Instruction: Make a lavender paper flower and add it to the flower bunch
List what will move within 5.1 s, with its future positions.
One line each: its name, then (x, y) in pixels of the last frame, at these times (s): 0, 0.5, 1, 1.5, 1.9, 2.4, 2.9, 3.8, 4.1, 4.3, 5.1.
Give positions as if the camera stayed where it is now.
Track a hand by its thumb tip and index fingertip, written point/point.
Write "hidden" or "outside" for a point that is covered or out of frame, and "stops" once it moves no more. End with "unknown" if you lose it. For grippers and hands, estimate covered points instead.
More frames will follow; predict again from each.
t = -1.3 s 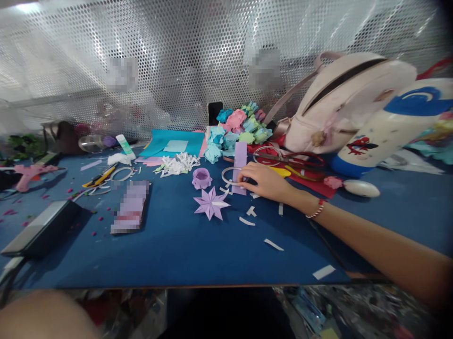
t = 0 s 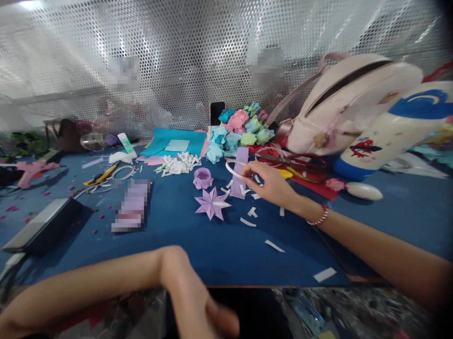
thin white tape roll: (239, 170) (238, 179) (239, 175) (237, 173) (238, 177) (232, 182) (229, 185) (251, 165) (246, 169) (246, 178) (249, 178)
left hand: (224, 226)/(235, 215) (224, 189)/(238, 173) (226, 194)/(234, 186) (231, 203)/(236, 200) (225, 193)/(232, 180) (231, 197)/(230, 203) (239, 218)/(241, 226) (184, 192)/(168, 167) (185, 183)/(172, 159) (185, 181)/(194, 165) (210, 187)/(225, 187)
right hand: (241, 178)/(244, 180) (233, 193)/(238, 191) (233, 194)/(233, 195) (235, 191)/(234, 197) (236, 190)/(235, 197) (236, 193)/(238, 204) (248, 178)/(249, 192) (253, 162)/(251, 176) (245, 169)/(245, 180) (241, 176)/(242, 178) (231, 189)/(234, 193)

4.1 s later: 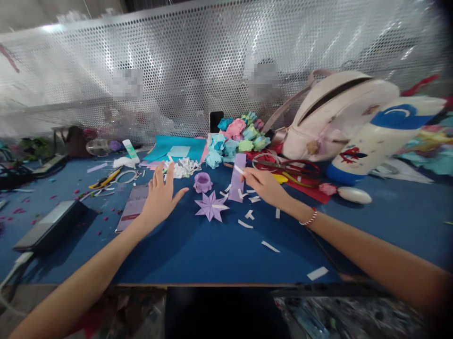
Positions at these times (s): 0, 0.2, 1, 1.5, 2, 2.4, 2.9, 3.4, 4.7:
lavender paper star flower: (211, 206) (211, 206) (211, 206) (212, 205) (212, 198) (208, 200) (207, 199) (208, 199) (203, 197)
left hand: (187, 186)/(175, 163) (188, 183)/(196, 169) (211, 188)/(224, 190) (200, 190)/(204, 186) (213, 198)/(204, 187) (213, 201)/(205, 188) (210, 197)/(203, 185) (211, 200)/(207, 186) (211, 198)/(203, 183)
right hand: (243, 173)/(244, 183) (239, 180)/(240, 181) (230, 192)/(232, 195) (217, 192)/(210, 179) (220, 188)/(224, 171) (217, 196)/(222, 180) (222, 187)/(224, 183) (218, 198)/(221, 201) (216, 197)/(217, 200)

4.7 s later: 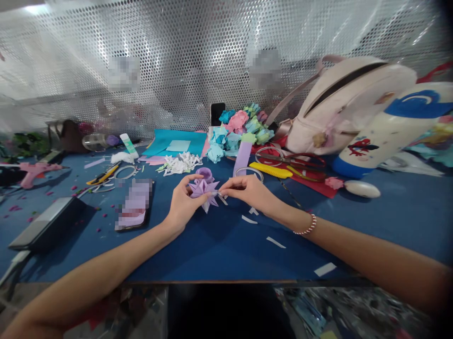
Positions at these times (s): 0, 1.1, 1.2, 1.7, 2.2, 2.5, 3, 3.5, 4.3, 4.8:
lavender paper star flower: (205, 193) (213, 213) (213, 213) (213, 211) (213, 211) (213, 211) (213, 211) (213, 211) (213, 211) (220, 215)
thin white tape roll: (249, 176) (247, 176) (247, 176) (231, 179) (229, 178) (227, 188) (219, 184) (252, 170) stops
left hand: (214, 194)/(204, 179) (212, 192)/(213, 192) (210, 191)/(214, 194) (218, 202)/(223, 177) (217, 199)/(226, 186) (217, 198)/(219, 192) (219, 196)/(207, 183) (201, 180)/(206, 177) (197, 185)/(201, 180) (211, 201)/(216, 187)
right hand: (219, 193)/(219, 196) (250, 184)/(251, 183) (251, 184)/(253, 185) (228, 184)/(231, 184) (225, 188)/(228, 187) (221, 191)/(226, 194) (221, 194)/(225, 197) (245, 163)/(242, 167) (223, 189)/(220, 182) (219, 198)/(216, 184)

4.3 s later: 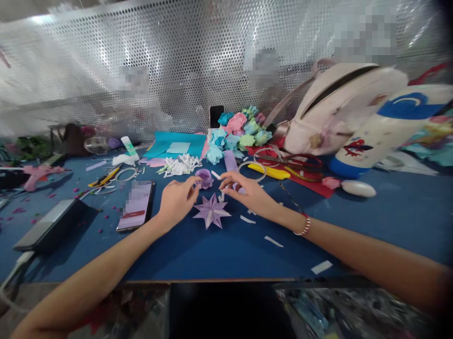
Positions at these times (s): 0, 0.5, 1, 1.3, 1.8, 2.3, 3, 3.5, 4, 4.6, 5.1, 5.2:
lavender paper star flower: (212, 211) (219, 215) (214, 203) (211, 198) (210, 198) (212, 202) (213, 202) (211, 205) stops
thin white tape roll: (252, 171) (252, 171) (252, 171) (252, 171) (252, 171) (252, 171) (252, 171) (252, 171) (252, 171) (252, 172) (248, 170) (237, 171)
left hand: (197, 185)/(201, 181) (210, 201)/(216, 187) (219, 205)/(213, 184) (216, 202)/(209, 182) (214, 195)/(207, 180) (216, 199)/(211, 184) (216, 197)/(216, 192) (217, 201)/(214, 185) (217, 199)/(212, 184) (208, 189)/(208, 193) (199, 189)/(210, 183) (207, 194)/(221, 184)
right hand: (222, 190)/(220, 183) (218, 198)/(215, 185) (222, 190)/(224, 179) (221, 190)/(224, 178) (222, 189)/(223, 177) (220, 196)/(224, 202) (224, 194)/(227, 200) (220, 196)/(224, 197) (219, 194)/(226, 203) (245, 166)/(245, 168) (246, 171)/(247, 173) (236, 173)/(236, 173)

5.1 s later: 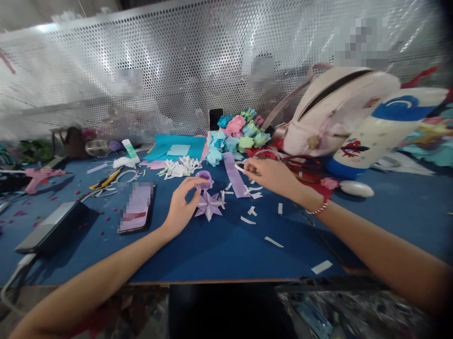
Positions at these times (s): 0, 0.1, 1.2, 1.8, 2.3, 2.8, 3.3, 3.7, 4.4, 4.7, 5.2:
thin white tape roll: (247, 171) (236, 173) (224, 179) (224, 182) (223, 177) (219, 188) (237, 160) (241, 173) stops
left hand: (199, 190)/(210, 185) (207, 195)/(220, 186) (211, 202)/(223, 189) (215, 205)/(227, 190) (213, 198)/(212, 188) (215, 201)/(215, 207) (210, 197)/(212, 205) (211, 193)/(221, 196) (212, 191)/(222, 190) (202, 191)/(209, 183) (208, 204)/(210, 184)
right hand: (245, 172)/(247, 174) (235, 175)/(235, 174) (222, 192)/(220, 186) (226, 188)/(228, 189) (225, 187)/(224, 186) (221, 197)/(220, 203) (245, 159)/(248, 166) (228, 185)/(224, 185) (225, 195)/(223, 198) (229, 194)/(229, 198) (222, 194)/(218, 182)

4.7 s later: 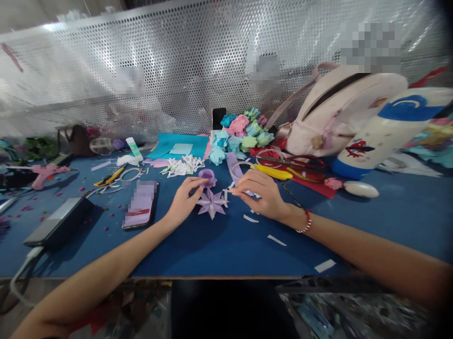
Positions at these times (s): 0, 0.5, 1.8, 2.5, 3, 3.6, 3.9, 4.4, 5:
lavender paper star flower: (212, 202) (217, 207) (214, 197) (213, 198) (215, 200) (216, 200) (217, 196) (220, 208) (220, 208)
thin white tape roll: (244, 170) (244, 170) (244, 170) (244, 170) (244, 170) (244, 170) (243, 171) (240, 174) (233, 181)
left hand: (205, 188)/(212, 181) (211, 202)/(213, 181) (217, 197)/(214, 182) (218, 196)/(213, 181) (220, 197)/(215, 177) (221, 198)/(216, 180) (218, 194)/(214, 179) (209, 189)/(216, 186) (223, 203)/(231, 178)
right hand: (233, 191)/(232, 196) (225, 191)/(221, 179) (225, 189)/(226, 194) (224, 189)/(223, 194) (227, 185)/(231, 192) (226, 190)/(228, 196) (236, 178)/(234, 184) (242, 176)/(244, 177) (227, 189)/(233, 190)

